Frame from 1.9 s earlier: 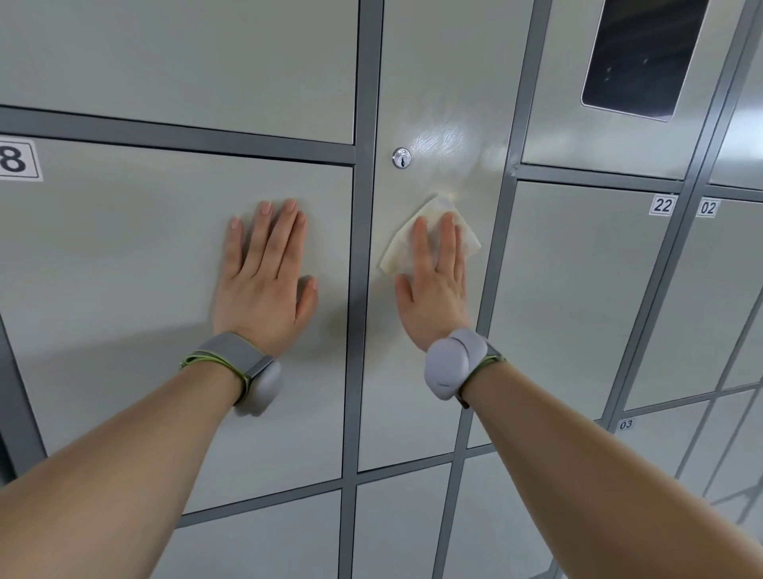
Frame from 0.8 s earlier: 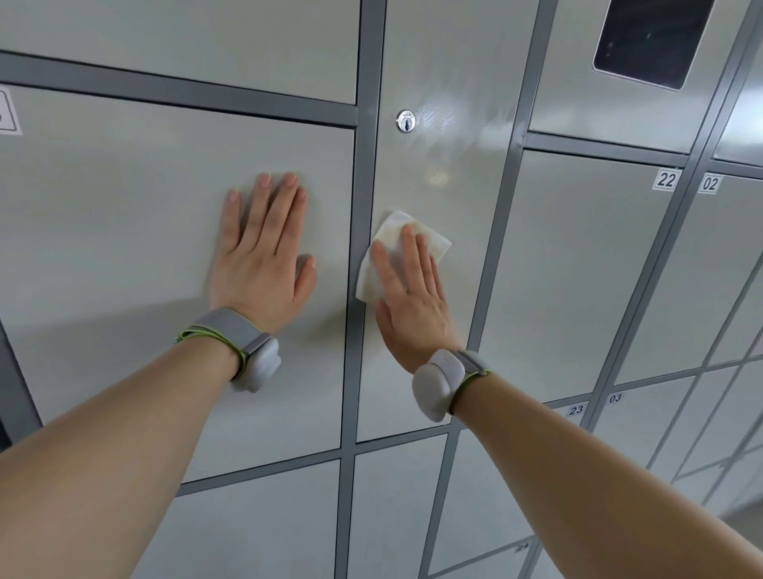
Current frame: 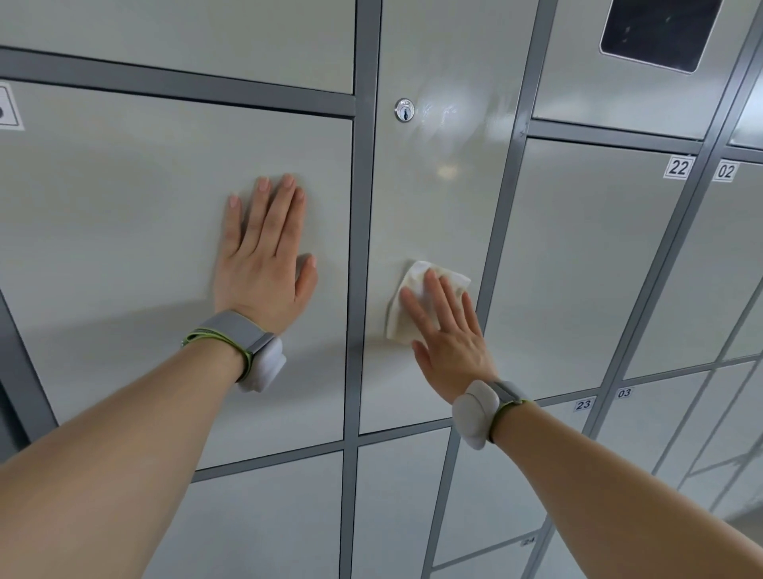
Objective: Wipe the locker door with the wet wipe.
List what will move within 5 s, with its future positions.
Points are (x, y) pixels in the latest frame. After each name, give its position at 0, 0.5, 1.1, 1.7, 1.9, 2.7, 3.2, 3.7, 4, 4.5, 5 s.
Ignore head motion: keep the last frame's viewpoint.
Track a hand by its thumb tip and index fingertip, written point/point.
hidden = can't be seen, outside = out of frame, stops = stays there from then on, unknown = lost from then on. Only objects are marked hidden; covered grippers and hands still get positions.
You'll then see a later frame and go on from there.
white wet wipe: (427, 300) (440, 298) (453, 296) (462, 280) (468, 242) (460, 312) (462, 307) (458, 326) (459, 309) (443, 319) (426, 320)
left hand: (305, 248)/(290, 185) (304, 253)/(289, 191) (303, 261)/(289, 199) (305, 268)/(288, 207) (311, 273)/(288, 211) (321, 285)/(293, 235) (321, 284)/(289, 237) (323, 285)/(287, 240) (322, 291)/(291, 244) (318, 297)/(296, 252) (317, 304)/(299, 259)
right hand: (416, 339)/(407, 283) (424, 339)/(423, 282) (431, 330)/(442, 275) (440, 306)/(453, 256) (443, 271)/(458, 222) (438, 339)/(454, 288) (432, 336)/(456, 286) (426, 357)/(455, 302) (425, 336)/(457, 290) (408, 343)/(439, 300) (391, 342)/(420, 300)

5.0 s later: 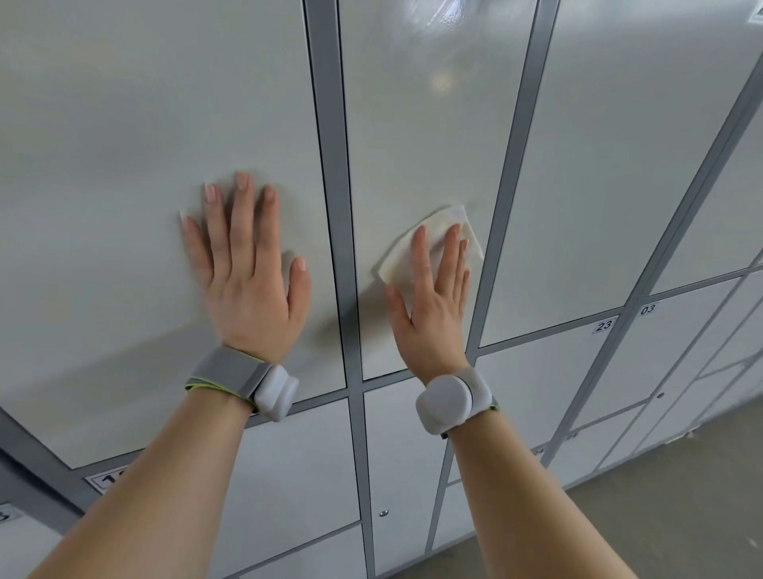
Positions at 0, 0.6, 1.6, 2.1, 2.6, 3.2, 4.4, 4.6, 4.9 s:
white wet wipe: (432, 249) (419, 284) (399, 301) (399, 305) (392, 286) (390, 322) (401, 301) (407, 311) (424, 309)
left hand: (291, 241)/(258, 182) (291, 249)/(261, 187) (284, 263)/(253, 203) (243, 286)/(177, 238) (235, 286)/(170, 247) (236, 285)/(172, 248) (244, 301)/(182, 261) (244, 308)/(186, 267) (248, 312)/(192, 272)
right hand: (391, 279)/(422, 225) (384, 313)/(414, 260) (366, 336)/(390, 276) (367, 340)/(387, 282) (361, 324)/(376, 264) (369, 357)/(380, 298) (375, 339)/(391, 280) (380, 349)/(399, 290) (394, 337)/(425, 283)

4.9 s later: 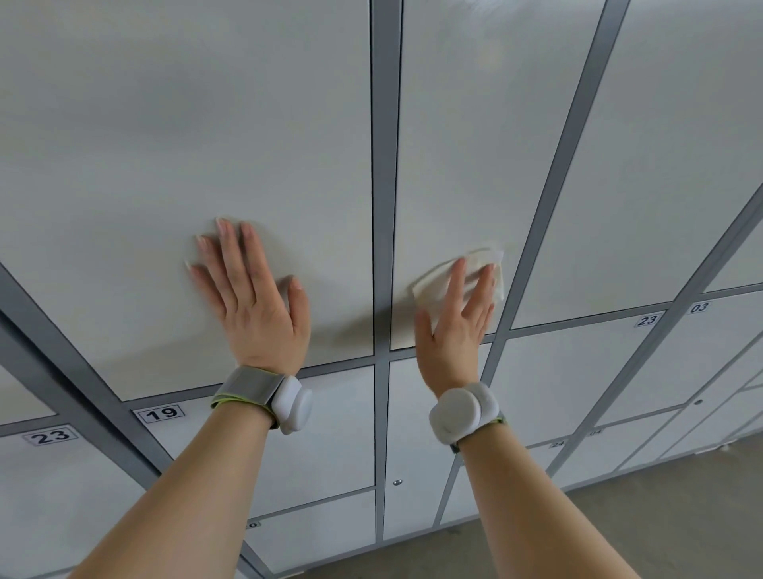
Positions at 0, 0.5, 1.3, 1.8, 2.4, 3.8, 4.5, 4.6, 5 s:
white wet wipe: (459, 283) (488, 277) (471, 333) (449, 331) (429, 330) (401, 345) (406, 254) (403, 197) (406, 99)
left hand: (286, 270)/(237, 225) (290, 271)/(239, 228) (291, 274)/(243, 231) (291, 281)/(248, 238) (290, 287)/(251, 241) (282, 300)/(253, 250) (240, 183)/(177, 110) (231, 145)/(166, 61) outside
right hand: (426, 309)/(463, 257) (457, 296)/(495, 251) (439, 346)/(476, 306) (415, 347)/(456, 307) (395, 346)/(434, 304) (375, 377)/(398, 327) (374, 291)/(391, 227) (369, 240)/(389, 172) (371, 152)/(383, 65)

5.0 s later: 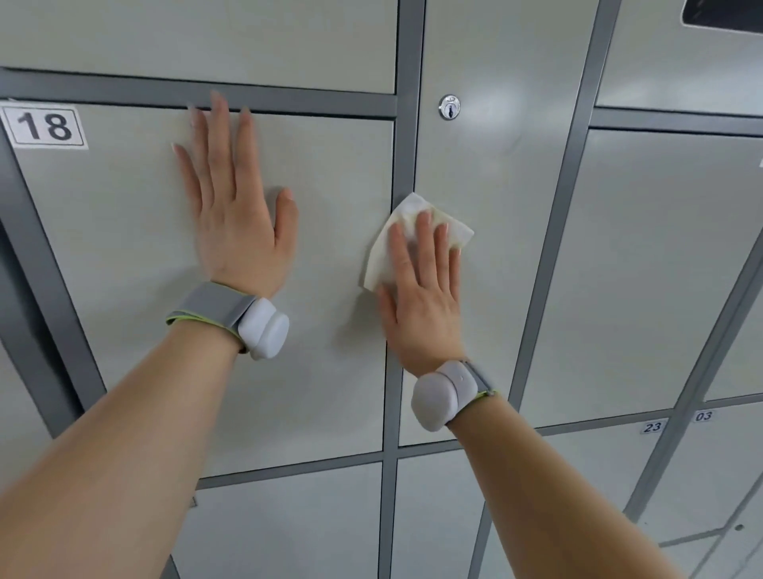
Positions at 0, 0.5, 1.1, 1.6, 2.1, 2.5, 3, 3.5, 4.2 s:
white wet wipe: (415, 245) (414, 169) outside outside outside outside outside outside outside
left hand: (273, 184)/(235, 111) (281, 130)/(246, 52) outside outside outside outside outside outside outside
right hand: (388, 280)/(399, 222) (380, 217)/(392, 151) (379, 15)/outside outside outside outside outside outside outside

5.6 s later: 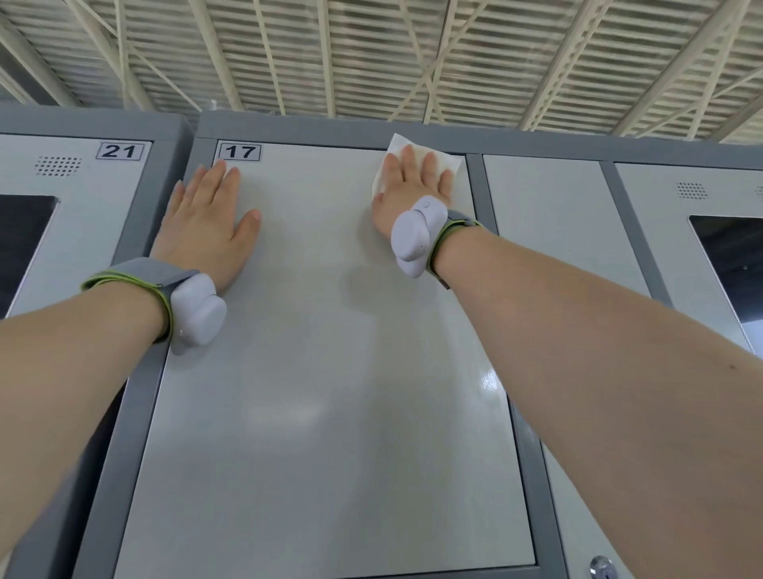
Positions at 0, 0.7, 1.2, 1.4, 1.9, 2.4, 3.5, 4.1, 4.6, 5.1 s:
white wet wipe: (415, 172) (352, 177) (337, 179) (340, 179) (317, 186) (307, 182) (287, 178) (279, 173) (265, 175) (252, 189)
left hand: (250, 207)/(230, 165) (235, 212)/(219, 175) (231, 206)/(215, 172) (227, 208)/(212, 171) (206, 211)/(200, 173) (201, 210)/(201, 174) (183, 207)/(188, 171) (179, 213)/(175, 174) (172, 215)/(168, 175) (161, 218)/(161, 185)
right hand: (387, 199)/(394, 154) (328, 205)/(330, 157) (313, 208)/(307, 160) (317, 205)/(312, 160) (294, 211)/(284, 167) (279, 209)/(274, 166) (261, 202)/(254, 161) (255, 202)/(245, 155) (236, 199)/(230, 155) (226, 210)/(215, 167)

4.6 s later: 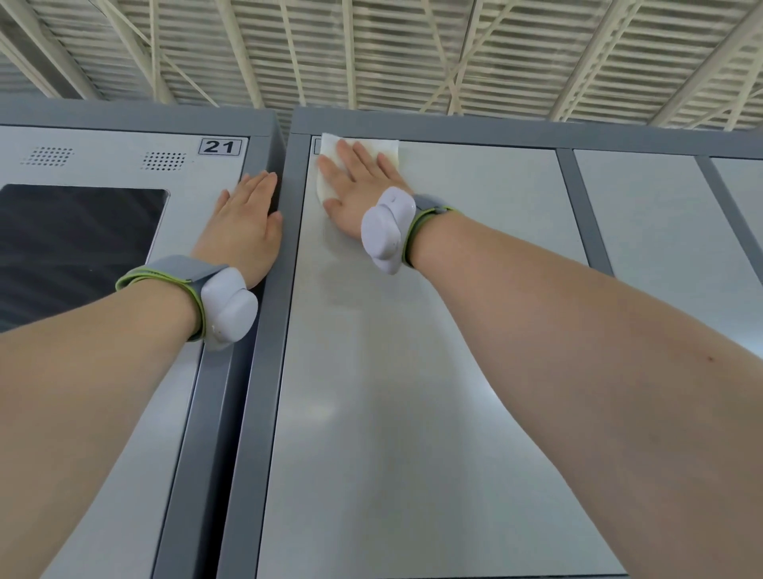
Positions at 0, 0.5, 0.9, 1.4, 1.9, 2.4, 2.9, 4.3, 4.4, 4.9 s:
white wet wipe: (358, 171) (347, 185) (340, 209) (349, 215) (364, 237) (366, 239) (397, 235) (475, 239) (483, 228) (503, 230)
left hand: (273, 209)/(268, 171) (264, 212)/(261, 180) (262, 230)/(258, 194) (259, 242)/(254, 205) (262, 242)/(254, 206) (266, 246)/(253, 208) (276, 244)/(254, 208) (310, 253)/(286, 211) stops
right hand: (330, 195)/(323, 151) (324, 205)/(311, 163) (322, 239)/(299, 195) (329, 246)/(313, 198) (340, 269)/(324, 220) (341, 271)/(324, 221) (370, 266)/(359, 213) (448, 270)/(437, 217) (455, 257)/(447, 206) (473, 261)/(468, 210)

